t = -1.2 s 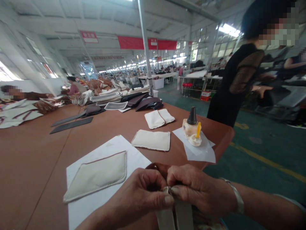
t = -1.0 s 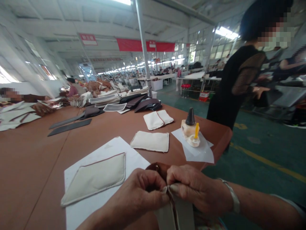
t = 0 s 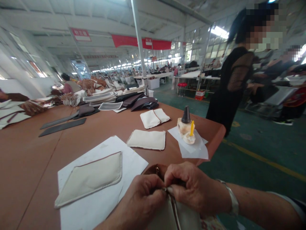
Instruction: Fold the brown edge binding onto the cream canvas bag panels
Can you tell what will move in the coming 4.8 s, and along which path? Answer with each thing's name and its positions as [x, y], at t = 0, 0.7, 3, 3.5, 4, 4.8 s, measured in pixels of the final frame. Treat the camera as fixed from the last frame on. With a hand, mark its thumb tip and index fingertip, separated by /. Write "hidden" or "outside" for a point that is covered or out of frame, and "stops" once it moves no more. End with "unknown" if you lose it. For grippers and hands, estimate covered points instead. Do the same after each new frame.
cream canvas pouch with brown binding: [173, 208] [180, 209] hidden [153, 175] [147, 113] [154, 114]
cream canvas pouch with brown binding: [92, 178] [92, 178] [92, 178] [92, 178] [93, 177] [160, 201]
right hand: [171, 189]/[170, 192] [177, 181]/[178, 194] unknown

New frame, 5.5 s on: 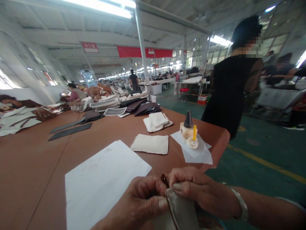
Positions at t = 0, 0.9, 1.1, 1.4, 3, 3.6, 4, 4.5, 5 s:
cream canvas pouch with brown binding: [176, 211] [181, 205] [181, 207] [184, 210] [178, 216] [182, 216] [179, 210] [180, 209] [182, 211]
left hand: [171, 202]/[168, 204] [160, 187]/[166, 191] [162, 191]/[168, 194] [161, 191]/[167, 195] unknown
right hand: [174, 187]/[178, 198] [177, 189]/[175, 188] [175, 190]/[173, 191] [174, 191]/[173, 191] [184, 211]/[178, 210] [181, 204]/[187, 207] [173, 194]/[182, 200] [168, 188]/[175, 201] [174, 195]/[179, 203]

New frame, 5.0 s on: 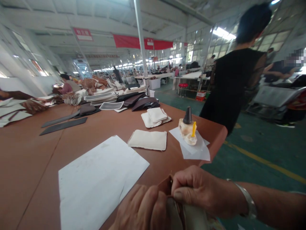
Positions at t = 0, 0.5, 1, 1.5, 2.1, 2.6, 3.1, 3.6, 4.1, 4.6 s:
cream canvas pouch with brown binding: [183, 214] [183, 220] [186, 208] [149, 227] [163, 222] [168, 220] [173, 217] [168, 216] [174, 218] [169, 217]
left hand: [158, 199]/[165, 201] [177, 197]/[169, 218] outside/[140, 227] [157, 197]/[142, 216] [164, 222]/[158, 215] [172, 217]/[163, 216] [175, 204]/[166, 213] [166, 194]/[159, 210] [175, 208]/[163, 219] [152, 176]/[161, 209]
right hand: [174, 198]/[179, 206] [181, 201]/[178, 204] [188, 160]/[189, 163] [157, 228]/[160, 202] [166, 200]/[155, 190] [172, 202]/[173, 202] [169, 204]/[171, 198] [176, 210]/[172, 212] [172, 203]/[178, 210] [173, 206]/[178, 206]

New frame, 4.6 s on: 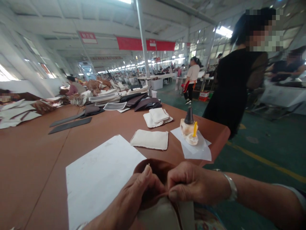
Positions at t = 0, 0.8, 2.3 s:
cream canvas pouch with brown binding: [167, 208] [173, 205] [178, 210]
left hand: [153, 170]/[160, 202] [153, 196]/[157, 198] [156, 202]/[163, 196]
right hand: [171, 197]/[176, 199] [166, 194]/[164, 199] [177, 203]/[170, 203]

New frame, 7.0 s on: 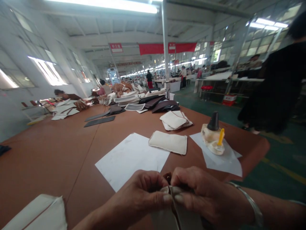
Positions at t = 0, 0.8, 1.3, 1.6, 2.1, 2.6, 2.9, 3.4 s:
cream canvas pouch with brown binding: [175, 212] [179, 209] [174, 217] [177, 221] [179, 218] [175, 212] [177, 211] [183, 214]
left hand: [177, 200]/[169, 199] [186, 190]/[175, 194] [174, 192]/[174, 198] [183, 196]/[174, 205] [186, 200]/[173, 208] [185, 191]/[172, 203] [165, 169]/[169, 198] [182, 195]/[170, 205]
right hand: [176, 201]/[177, 199] [176, 193]/[177, 183] [187, 203]/[181, 205] [190, 202]/[189, 207] [187, 199]/[194, 209] [186, 180]/[192, 197] [181, 193]/[188, 199] [183, 198]/[188, 198]

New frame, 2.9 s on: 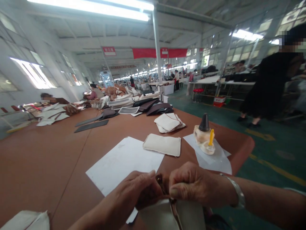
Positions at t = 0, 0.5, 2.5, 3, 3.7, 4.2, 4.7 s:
cream canvas pouch with brown binding: [172, 214] [179, 216] [168, 122] stops
cream canvas pouch with brown binding: [37, 222] [37, 222] outside outside outside [167, 221] [174, 214]
left hand: [155, 171]/[159, 200] [170, 196]/[160, 208] outside outside outside [157, 216]/[159, 205] [176, 199]/[168, 203]
right hand: [168, 194]/[177, 200] [172, 199]/[177, 199] unknown

